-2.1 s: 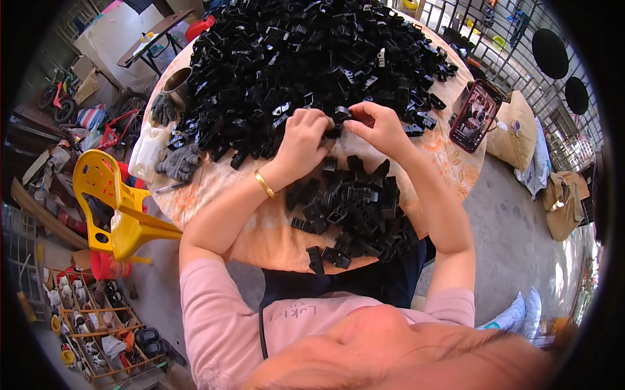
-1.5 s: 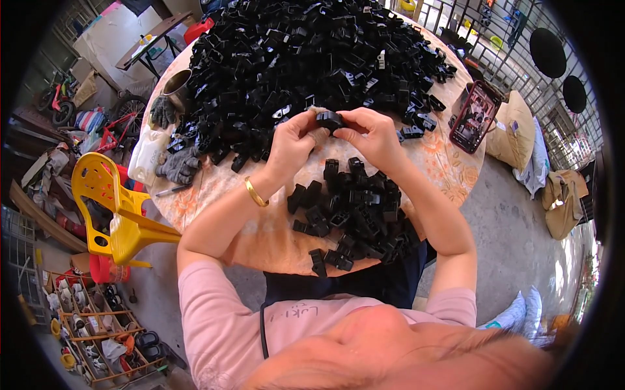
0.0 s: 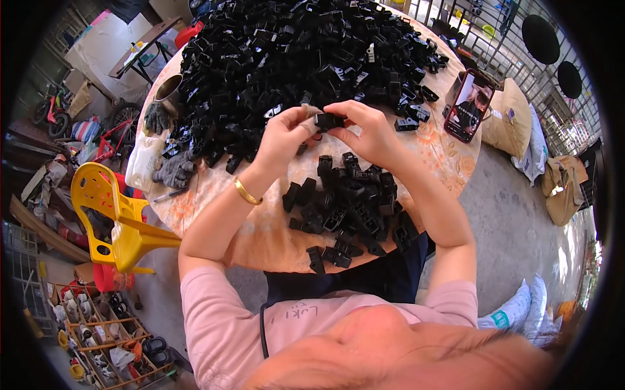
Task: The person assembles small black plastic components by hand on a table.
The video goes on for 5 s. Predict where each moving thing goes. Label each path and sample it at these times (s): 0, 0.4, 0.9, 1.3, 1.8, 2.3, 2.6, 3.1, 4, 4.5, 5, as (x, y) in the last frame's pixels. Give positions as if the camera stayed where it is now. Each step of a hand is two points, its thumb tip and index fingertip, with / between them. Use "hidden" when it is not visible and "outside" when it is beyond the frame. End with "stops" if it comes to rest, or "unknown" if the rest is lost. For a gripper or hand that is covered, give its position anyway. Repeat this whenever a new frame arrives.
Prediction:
black plastic clip part: (328, 121) (325, 116) (323, 126) (338, 158) hidden hidden hidden hidden hidden hidden hidden
black plastic clip part: hidden hidden hidden hidden (354, 106) (321, 114) (320, 123) hidden hidden hidden hidden
small black plastic insert: hidden hidden hidden hidden (325, 129) (313, 116) hidden hidden hidden hidden hidden
black plastic clip part: hidden hidden hidden hidden hidden hidden hidden (409, 108) (325, 119) stops
left hand: (317, 125)/(319, 115) (316, 125)/(318, 111) (321, 128)/(318, 108) (337, 173)/(346, 130) (320, 136)/(320, 122) (318, 124)/(318, 111) (324, 129)/(322, 111) (352, 219)/(372, 173) (326, 134)/(315, 126) (322, 129)/(322, 117) (322, 134)/(320, 122)
right hand: (333, 132)/(327, 109) (329, 127)/(327, 105) (325, 140)/(321, 110) (373, 141)/(360, 111) (358, 114)/(354, 102) (330, 127)/(333, 104) (323, 139)/(328, 114) (411, 121)/(409, 99) (331, 129)/(329, 104) (330, 135)/(328, 103) (329, 139)/(327, 109)

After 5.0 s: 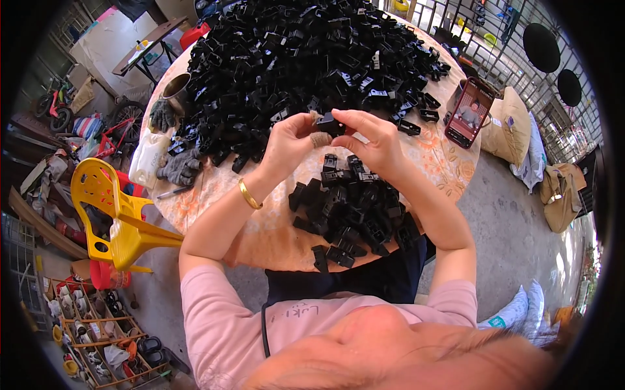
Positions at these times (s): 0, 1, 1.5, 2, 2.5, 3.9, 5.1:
black plastic clip part: hidden (385, 120) (337, 138) (333, 123) (328, 129) hidden hidden
black plastic clip part: hidden hidden hidden hidden hidden (363, 98) (337, 124)
small black plastic insert: hidden hidden hidden hidden hidden (292, 137) (311, 129)
left hand: (328, 136)/(326, 125) (351, 191)/(354, 168) (322, 144)/(325, 131) (327, 133)/(323, 119) (327, 142)/(326, 124) (290, 145)/(285, 132) (324, 141)/(317, 123)
right hand: (335, 141)/(334, 111) (387, 134)/(385, 114) (349, 146)/(339, 129) (340, 123)/(339, 115) (337, 131)/(335, 119) (363, 104)/(361, 92) (345, 126)/(339, 110)

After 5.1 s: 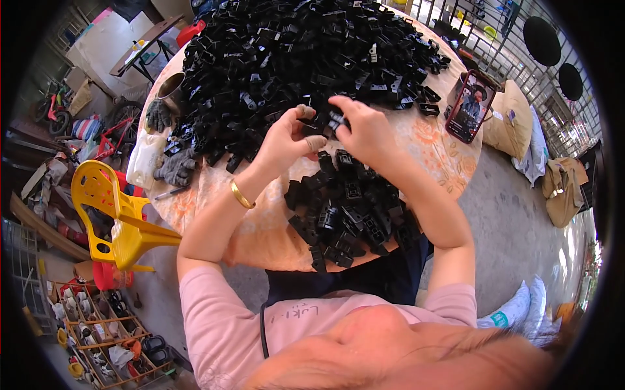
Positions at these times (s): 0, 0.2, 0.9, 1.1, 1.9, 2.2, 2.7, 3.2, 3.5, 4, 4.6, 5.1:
black plastic clip part: (336, 120) (328, 128) (317, 127) (318, 126) (319, 125) (321, 132) hidden hidden hidden hidden hidden hidden
black plastic clip part: hidden hidden hidden hidden hidden hidden (343, 120) (328, 133) (328, 128) (327, 126) (331, 142) hidden
left hand: (322, 137)/(316, 119) (324, 142)/(317, 125) (323, 142)/(316, 119) (323, 137)/(312, 110) (323, 137)/(314, 107) (321, 142)/(316, 108) (308, 144)/(305, 125) (310, 122)/(319, 123) (324, 138)/(327, 127) (320, 134)/(319, 120) (331, 150)/(333, 132) (314, 139)/(315, 126)
right hand: (345, 121)/(338, 105) (335, 145)/(323, 117) (327, 141)/(319, 113) (330, 137)/(324, 111) (328, 139)/(325, 115) (328, 152)/(323, 130) (344, 133)/(334, 111) (334, 141)/(328, 118) (336, 139)/(330, 120) (335, 138)/(332, 118) (335, 164)/(324, 128) (340, 113)/(330, 102)

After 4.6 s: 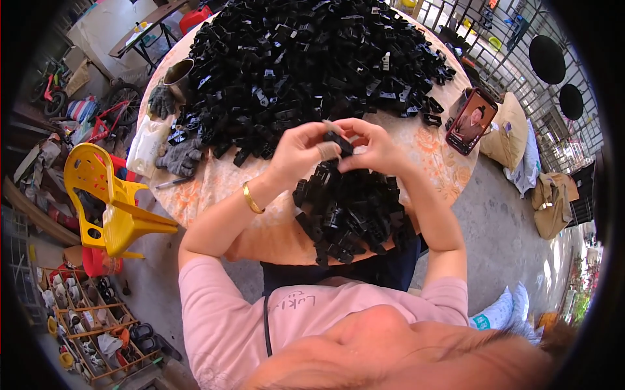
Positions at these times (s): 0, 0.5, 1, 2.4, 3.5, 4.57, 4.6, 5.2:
black plastic clip part: hidden (336, 115) (328, 120) (325, 127) (333, 153) hidden hidden hidden
left hand: (340, 153)/(342, 135) (321, 139)/(323, 126) (317, 142)/(314, 126) (324, 136)/(323, 112) (332, 162)/(341, 128) (309, 142)/(315, 130) (311, 141)/(315, 128) (315, 128)/(318, 116)
right hand: (340, 165)/(333, 130) (347, 115)/(338, 104) (341, 119)/(331, 110) (334, 132)/(336, 130) (345, 121)/(341, 121) (332, 127)/(329, 113) (333, 126)/(330, 113) (329, 132)/(328, 116)

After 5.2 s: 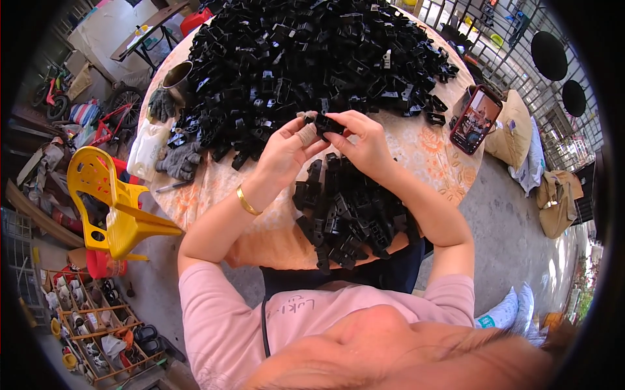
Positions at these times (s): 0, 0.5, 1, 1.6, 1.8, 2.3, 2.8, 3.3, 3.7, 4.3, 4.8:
black plastic clip part: (329, 125) (325, 123) (330, 157) hidden hidden hidden hidden hidden hidden hidden hidden
black plastic clip part: hidden hidden hidden (341, 117) (340, 109) (342, 121) (337, 109) (320, 118) (318, 123) hidden hidden
small black plastic insert: hidden hidden hidden (326, 128) (321, 130) (312, 123) (317, 124) hidden hidden hidden hidden
left hand: (313, 128)/(317, 116) (317, 130)/(320, 109) (335, 169)/(342, 136) (319, 139)/(321, 125) (315, 140)/(319, 127) (313, 125)/(311, 116) (321, 133)/(319, 116) (320, 132)/(317, 119) (318, 129)/(319, 112) (332, 172)/(334, 152) (299, 135)/(303, 123)
right hand: (328, 133)/(326, 116) (327, 135)/(328, 116) (341, 118)/(335, 102) (353, 125)/(343, 116) (350, 125)/(349, 114) (349, 118)/(343, 100) (340, 118)/(341, 108) (333, 131)/(334, 120) (325, 138)/(332, 110) (329, 142)/(335, 136) (333, 127)/(336, 119)

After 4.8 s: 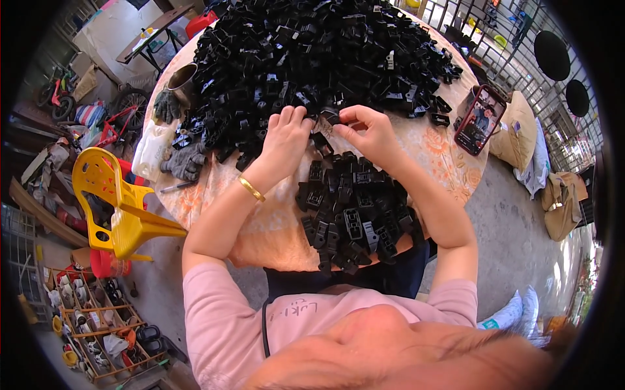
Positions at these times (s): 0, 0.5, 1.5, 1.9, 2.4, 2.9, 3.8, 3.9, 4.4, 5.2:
black plastic clip part: (321, 144) (321, 144) (321, 144) (325, 143) (328, 141) (341, 119) (331, 125) (329, 125) (321, 129) hidden
left hand: (304, 136)/(309, 124) (317, 146)/(316, 128) (320, 129)/(318, 110) (327, 134)/(324, 113) (360, 216)/(377, 188) (320, 140)/(318, 125) (326, 134)/(326, 118) (325, 134)/(326, 118) (325, 135)/(322, 114) (351, 203)/(365, 173)
right hand: (338, 128)/(341, 120) (336, 130)/(337, 121) (335, 133)/(342, 128) (328, 139)/(338, 116) (331, 149)/(322, 133) (346, 127)/(336, 108) (341, 123)/(332, 123) (341, 124)/(332, 124) (332, 139)/(329, 121) (352, 105)/(354, 92)

